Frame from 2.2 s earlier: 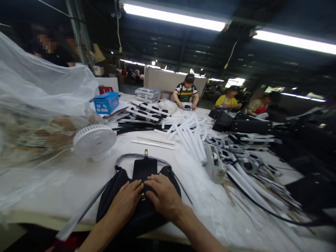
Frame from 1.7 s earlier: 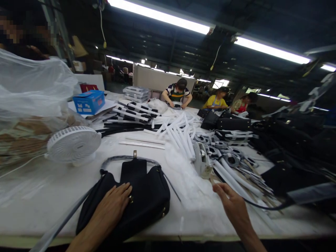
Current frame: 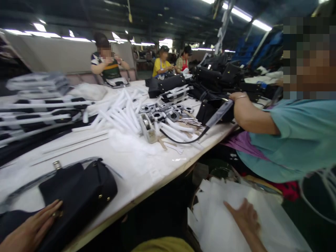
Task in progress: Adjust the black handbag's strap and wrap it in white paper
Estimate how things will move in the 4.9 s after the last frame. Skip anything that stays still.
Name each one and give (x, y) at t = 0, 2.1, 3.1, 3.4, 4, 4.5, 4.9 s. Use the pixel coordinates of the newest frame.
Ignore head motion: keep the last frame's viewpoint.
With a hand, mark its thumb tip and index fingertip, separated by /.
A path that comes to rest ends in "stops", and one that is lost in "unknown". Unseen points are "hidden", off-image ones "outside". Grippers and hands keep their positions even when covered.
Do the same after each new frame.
black handbag: hidden (53, 214) (63, 213) (57, 223) (63, 215) (56, 230) (48, 243)
white paper sheet: hidden (53, 217) (95, 207) (66, 210) (41, 172) (76, 192) (53, 205)

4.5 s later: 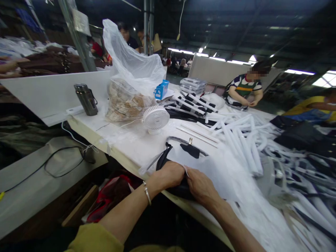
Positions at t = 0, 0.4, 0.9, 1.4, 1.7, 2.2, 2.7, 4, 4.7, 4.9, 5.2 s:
black handbag: (188, 179) (184, 182) (185, 182) (186, 184) (187, 186) (187, 189) (186, 190) (183, 189) (187, 188) (183, 186) (184, 185)
white paper sheet: (202, 168) (194, 164) (192, 162) (193, 164) (192, 164) (191, 166) (191, 167) (190, 165) (195, 167) (190, 166) (190, 167)
right hand: (189, 178)/(182, 168) (191, 180)/(180, 171) (197, 176)/(189, 171) (194, 182)/(189, 174) (197, 183)/(190, 176) (196, 188)/(190, 181) (195, 182)/(192, 184) (190, 183)/(186, 172) stops

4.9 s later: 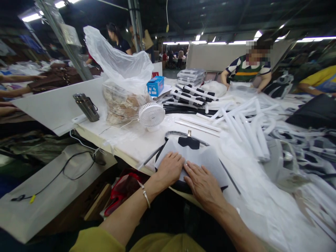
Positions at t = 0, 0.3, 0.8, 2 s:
left hand: (182, 166)/(185, 162) (182, 164)/(184, 158) (179, 164)/(177, 154) (178, 169)/(184, 169)

